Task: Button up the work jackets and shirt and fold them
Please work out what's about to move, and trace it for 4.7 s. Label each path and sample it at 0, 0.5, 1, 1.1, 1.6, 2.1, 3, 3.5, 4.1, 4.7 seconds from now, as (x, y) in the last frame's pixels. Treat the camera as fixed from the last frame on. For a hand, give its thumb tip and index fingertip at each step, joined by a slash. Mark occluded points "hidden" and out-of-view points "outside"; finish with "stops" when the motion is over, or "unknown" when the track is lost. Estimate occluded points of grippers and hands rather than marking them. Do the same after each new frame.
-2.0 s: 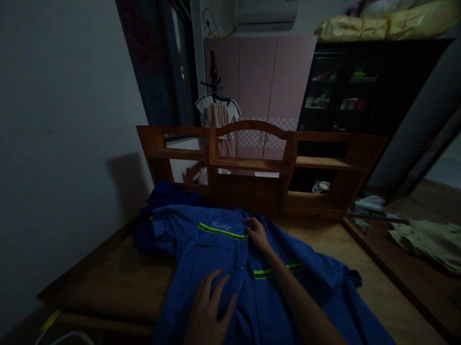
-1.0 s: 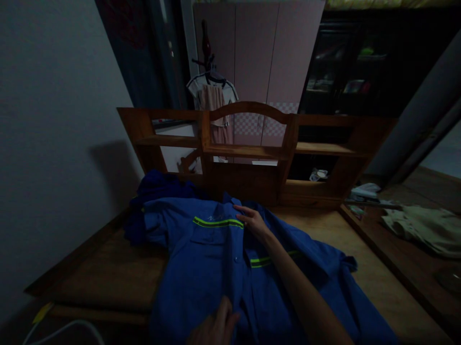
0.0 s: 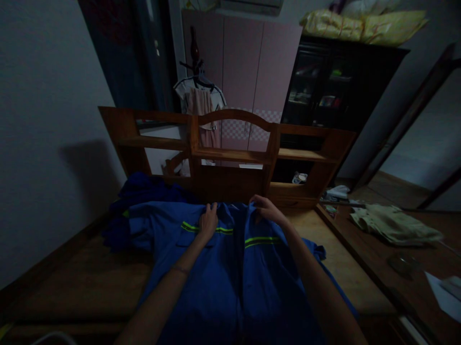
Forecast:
blue work shirt with neon stripe: (240, 270) (236, 253) (233, 249) stops
left hand: (215, 214)/(217, 205) (222, 204)/(220, 193) (222, 202)/(222, 189) (225, 205)/(225, 193) (226, 221)/(232, 218) (235, 215)/(238, 213) stops
right hand: (254, 209)/(250, 205) (245, 210)/(246, 196) (245, 222)/(241, 222) (244, 223)/(239, 224) (242, 215)/(238, 214) stops

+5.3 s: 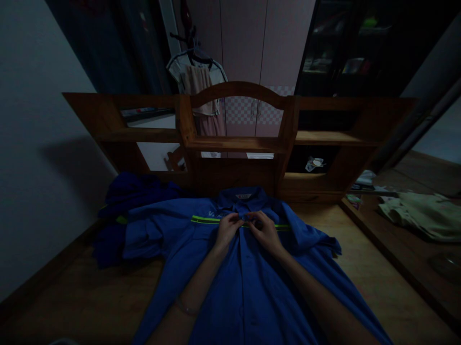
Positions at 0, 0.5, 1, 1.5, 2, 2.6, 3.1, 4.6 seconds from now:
blue work shirt with neon stripe: (242, 264) (242, 269) (243, 281) (244, 286) (244, 278) (245, 280) (248, 264) (245, 278)
left hand: (246, 221)/(244, 216) (240, 222)/(241, 216) (238, 246)/(240, 238) (240, 262)/(243, 256) (241, 260)/(241, 259) (241, 248)/(243, 246) (247, 244)/(249, 241) (249, 245)/(245, 238)
right hand: (250, 223)/(247, 215) (249, 225)/(250, 213) (261, 249)/(254, 233) (257, 269)/(248, 267) (255, 272)/(249, 270) (259, 255)/(249, 250) (256, 242)/(253, 242) (256, 245)/(253, 244)

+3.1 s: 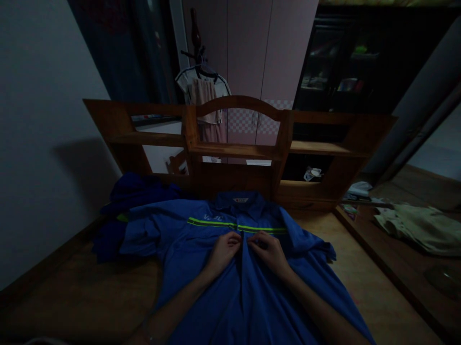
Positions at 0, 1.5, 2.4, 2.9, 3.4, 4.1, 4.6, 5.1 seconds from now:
blue work shirt with neon stripe: (242, 265) (238, 278) (239, 280) (240, 281) (241, 283) stops
right hand: (251, 244)/(248, 244) (250, 246)/(248, 246) (250, 244)/(250, 247) (250, 244)/(250, 247) (250, 245)/(250, 247) (250, 245)/(251, 247) (249, 251)/(250, 248) (248, 255)/(249, 247)

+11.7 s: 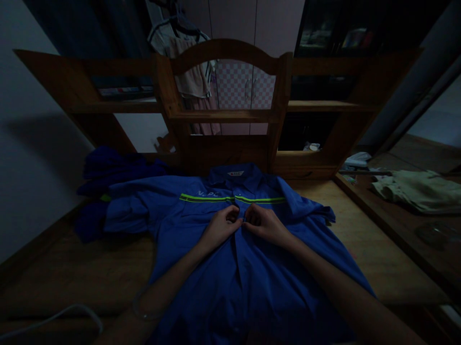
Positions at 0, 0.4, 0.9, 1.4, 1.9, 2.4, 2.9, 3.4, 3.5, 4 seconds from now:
left hand: (243, 220)/(243, 215) (244, 221)/(241, 210) (242, 222)/(246, 211) (242, 221)/(245, 216) (241, 221)/(243, 220) (241, 221)/(242, 220) (240, 221)/(244, 219) (238, 218)/(242, 214) (236, 219)/(242, 214) (229, 220)/(241, 216)

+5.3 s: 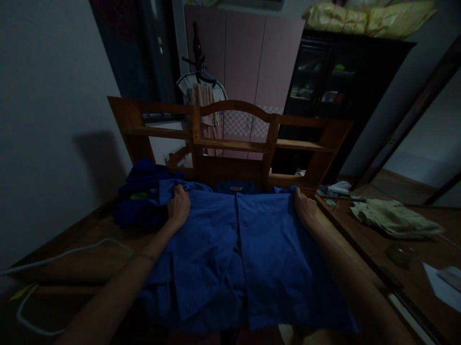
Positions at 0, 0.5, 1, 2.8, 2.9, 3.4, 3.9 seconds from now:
blue work shirt with neon stripe: (241, 235) (236, 248) (236, 248) (234, 252) (234, 250) (246, 225) (242, 228)
left hand: (189, 194)/(186, 191) (196, 258)/(192, 242) outside/(145, 326) (178, 234)/(168, 234) (178, 226)/(174, 227) (188, 174)/(188, 174) (220, 197)/(219, 196)
right hand: (301, 198)/(298, 195) (273, 251)/(268, 238) (258, 253)/(256, 234) (313, 245)/(319, 248) (312, 242)/(316, 247) (314, 182)/(313, 184) (264, 216)/(260, 216)

